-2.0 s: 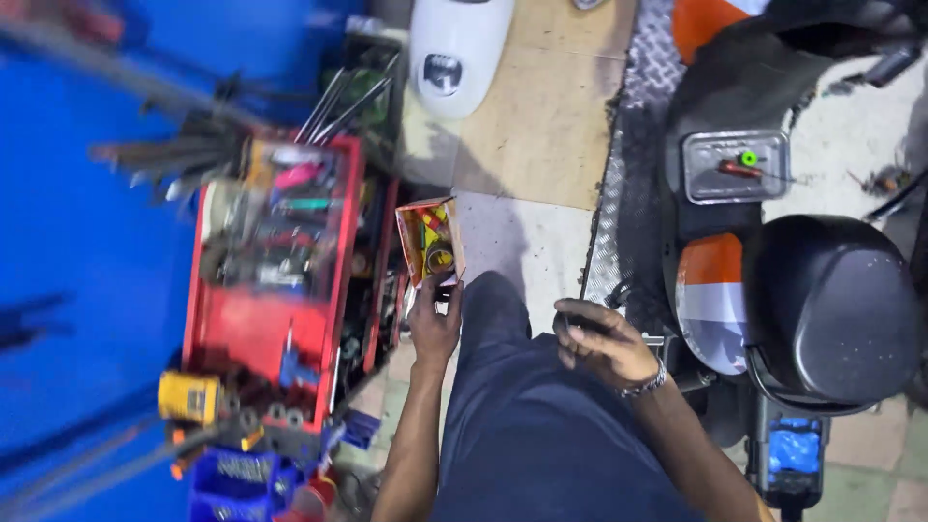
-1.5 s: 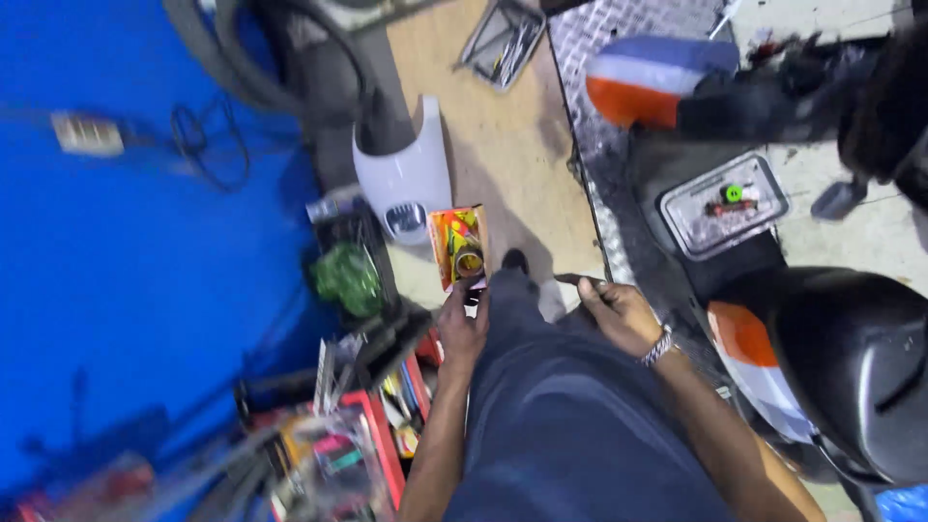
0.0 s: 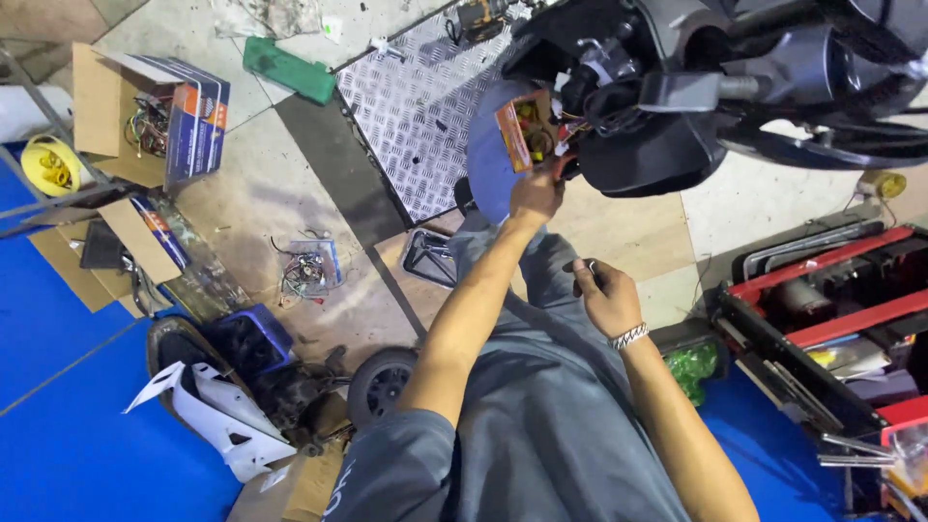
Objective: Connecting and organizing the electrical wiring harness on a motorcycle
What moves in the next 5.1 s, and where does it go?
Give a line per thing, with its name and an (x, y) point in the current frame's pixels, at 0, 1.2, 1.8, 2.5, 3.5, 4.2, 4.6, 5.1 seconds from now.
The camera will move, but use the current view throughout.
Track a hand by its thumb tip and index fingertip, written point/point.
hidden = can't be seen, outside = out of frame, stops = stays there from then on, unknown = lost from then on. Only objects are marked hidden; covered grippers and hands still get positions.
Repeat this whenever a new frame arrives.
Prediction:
thin metal spoke with bent end: (592, 273) (601, 282) (555, 249) (543, 231) (533, 220) (529, 221) (528, 201) (545, 189)
white plastic connector with wires: hidden (552, 164) (555, 161) (558, 159) (547, 164) (537, 166) (533, 152) (548, 153)
left hand: (567, 179)/(557, 163) (551, 166)/(551, 153) (567, 150)/(552, 158) (567, 151)/(551, 157) (561, 160)/(546, 158) (537, 164)/(536, 159) (531, 148)/(536, 141) (552, 143)/(552, 136)
right hand: (577, 262)/(572, 283) (584, 246)/(582, 250) (556, 213)/(567, 217) (554, 191)/(553, 204) (552, 186)/(540, 195) (534, 201)/(531, 215) (543, 183)/(535, 175) (543, 157)/(550, 153)

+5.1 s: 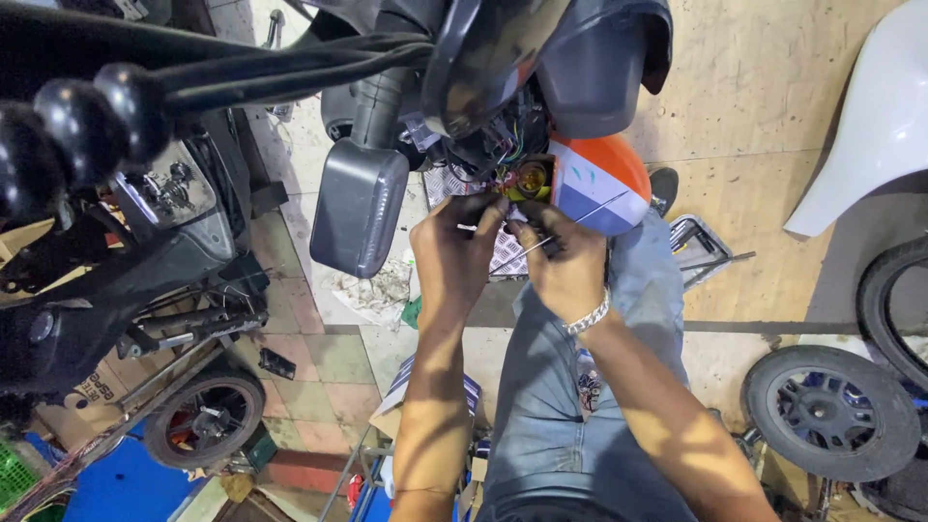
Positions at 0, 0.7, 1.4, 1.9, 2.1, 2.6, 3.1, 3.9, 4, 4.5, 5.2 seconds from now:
thin metal spoke with bent end: (560, 233) (561, 223) (568, 236) (560, 232) (558, 229) (576, 219) (582, 215) (649, 264) (663, 279) (619, 273) (618, 272)
white plastic connector with wires: (513, 212) (512, 206) (526, 212) (523, 207) (522, 208) (528, 201) (531, 201) (526, 213) (519, 216) (519, 206) (518, 205)
left hand: (502, 202)/(495, 198) (496, 195)/(497, 195) (497, 193)/(500, 194) (498, 193)/(500, 193) (494, 193)/(503, 195) (509, 207)/(519, 196) (524, 199)/(522, 185) (515, 226)/(511, 231) (509, 215)/(510, 224) (504, 195)/(513, 219) (508, 193)/(515, 212)
right hand: (515, 222)/(515, 209) (513, 207)/(514, 210) (530, 212)/(527, 218) (530, 212)/(531, 208) (529, 209)/(529, 204) (536, 208)/(538, 196) (535, 205)/(537, 201) (649, 232)/(598, 220) (612, 249)/(603, 230) (569, 244)/(575, 232) (570, 243)/(571, 235)

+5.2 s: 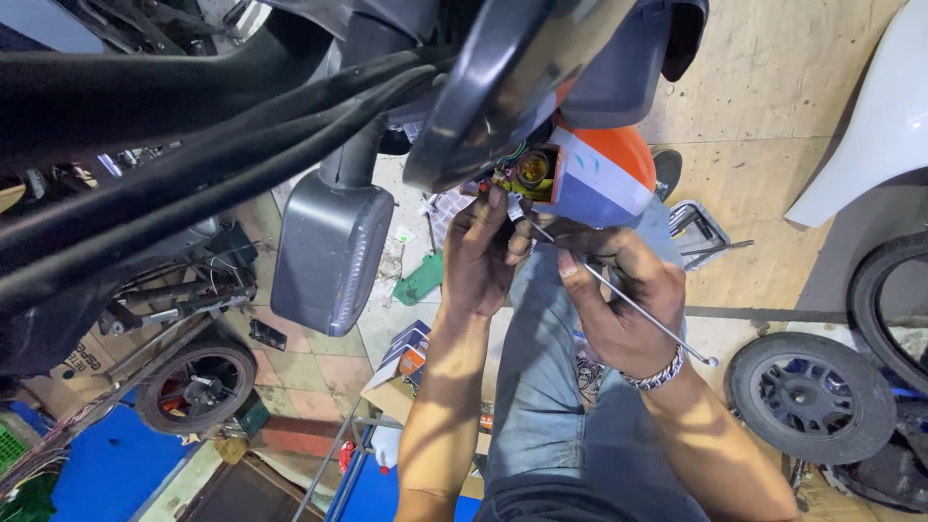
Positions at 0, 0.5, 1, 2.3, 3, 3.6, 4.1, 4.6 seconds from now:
thin metal spoke with bent end: (619, 291) (622, 295) (623, 255) (637, 253) (545, 257) (554, 255) (576, 250) (585, 253)
white plastic connector with wires: (515, 207) (522, 209) (527, 210) (510, 197) (525, 203) (531, 198) (537, 204) (542, 209)
left hand: (505, 194)/(512, 214) (511, 196)/(514, 205) (536, 217)/(525, 220) (512, 204)/(507, 194) (510, 209)/(507, 195) (523, 211)/(517, 188) (523, 210)/(527, 189) (531, 213)/(539, 193)
right hand: (570, 258)/(572, 249) (572, 258)/(579, 255) (577, 230)/(577, 234) (605, 232)/(599, 244) (519, 210)/(522, 194) (534, 201)/(537, 196) (530, 211)/(541, 201) (538, 219)/(554, 205)

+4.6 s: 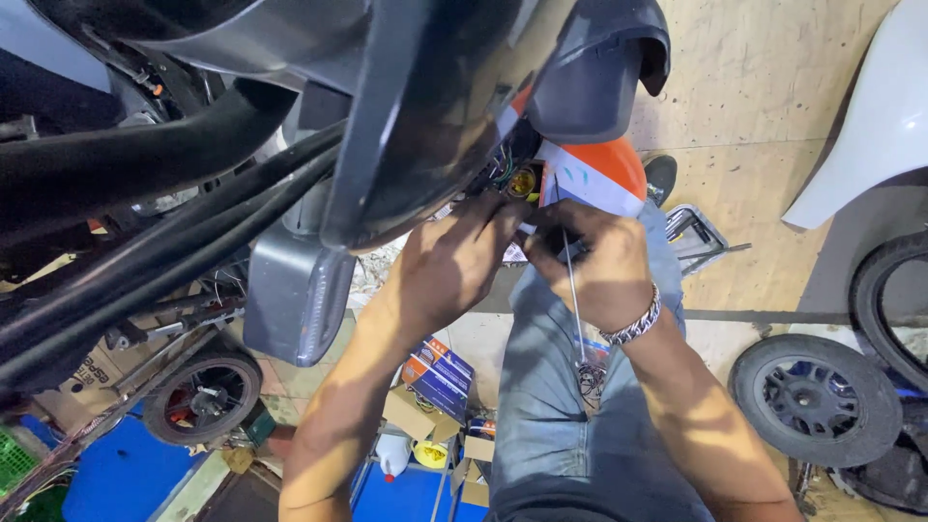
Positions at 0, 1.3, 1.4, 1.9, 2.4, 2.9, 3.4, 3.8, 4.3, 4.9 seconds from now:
thin metal spoke with bent end: (570, 270) (651, 276) (652, 273) (651, 274) (647, 282) (624, 277) (662, 257) (603, 233) (579, 241) (575, 251)
white plastic connector with wires: (526, 228) (522, 234) (522, 232) (522, 235) (523, 234) (529, 240) (543, 241) (524, 217) stops
left hand: (515, 232)/(523, 212) (521, 235)/(529, 214) (523, 233)/(531, 211) (526, 229)/(539, 224) (519, 227)/(525, 223) (471, 219)/(471, 218) (453, 225)/(449, 226) (498, 229)/(485, 231) (499, 241)/(482, 245) (490, 249)/(452, 226)
right hand: (523, 237)/(538, 223) (575, 255)/(582, 250) (573, 246)/(574, 246) (563, 242)/(564, 247) (559, 243)/(562, 248) (549, 227)/(554, 229) (579, 226)/(579, 246) (558, 208)/(549, 196) (508, 213)/(499, 226) (511, 229)/(506, 213)

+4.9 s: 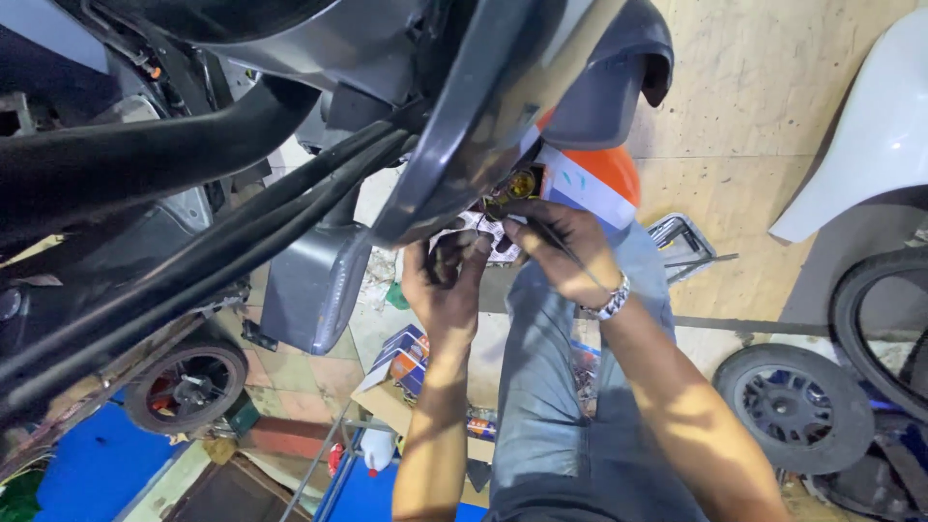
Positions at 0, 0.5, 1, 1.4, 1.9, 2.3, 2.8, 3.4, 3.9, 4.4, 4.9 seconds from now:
thin metal spoke with bent end: (567, 252) (576, 247) (584, 251) (586, 228) (594, 199) (620, 196) (566, 265) (571, 281) (561, 213) (567, 217) (568, 222)
white plastic connector with wires: (515, 219) (513, 223) (510, 216) (517, 213) (525, 209) (531, 206) (500, 226) (519, 218) stops
left hand: (485, 246)/(448, 222) (514, 231)/(493, 218) (514, 207)/(500, 204) (507, 219)/(495, 213) (490, 212)/(469, 205) (472, 215)/(459, 205) (486, 223)/(481, 221) (465, 206)/(471, 217) (510, 182)/(501, 193) (524, 186)/(501, 180) (512, 187)/(494, 195)
right hand: (506, 228)/(502, 212) (522, 223)/(504, 210) (513, 220)/(515, 206) (514, 205)/(517, 219) (507, 210)/(513, 220) (533, 189)/(533, 199) (492, 251)/(498, 258) (527, 250)/(514, 259) (527, 208)/(562, 203) stops

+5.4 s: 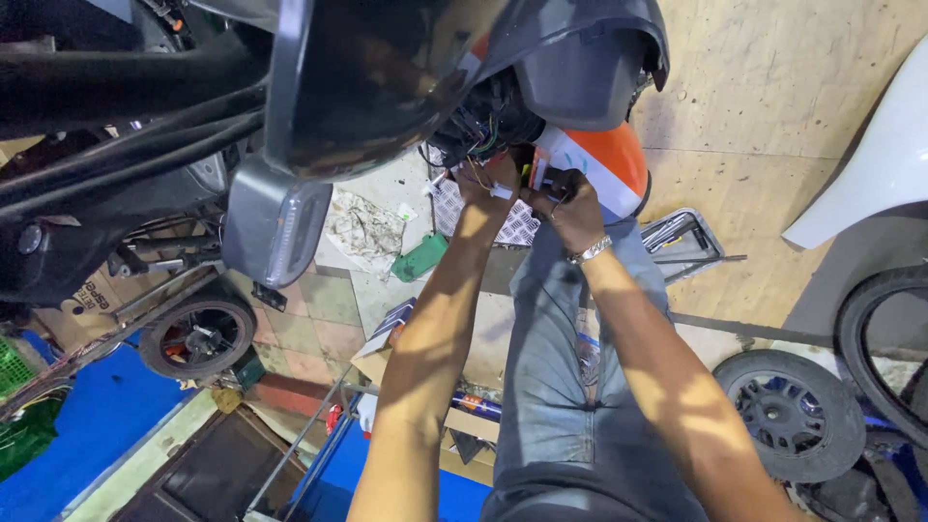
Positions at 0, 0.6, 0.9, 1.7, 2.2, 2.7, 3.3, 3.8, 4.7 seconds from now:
thin metal spoke with bent end: (555, 206) (557, 201) (562, 198) (545, 227) (545, 241) (530, 245) (544, 227) (554, 208) (555, 199)
left hand: (510, 165)/(495, 173) (514, 173)/(502, 179) (519, 177)/(500, 186) (500, 209)/(499, 202) (493, 189)/(489, 184) (487, 203)/(486, 196) (474, 182)/(464, 176) (526, 168)/(520, 166) (487, 182)/(480, 178)
right hand: (523, 193)/(556, 192) (516, 188)/(551, 184) (527, 186)/(561, 184) (518, 209)/(525, 184) (517, 214)/(519, 206) (504, 219)/(510, 216) (535, 191)/(538, 183) (535, 204)/(533, 192) (528, 188)/(532, 171)

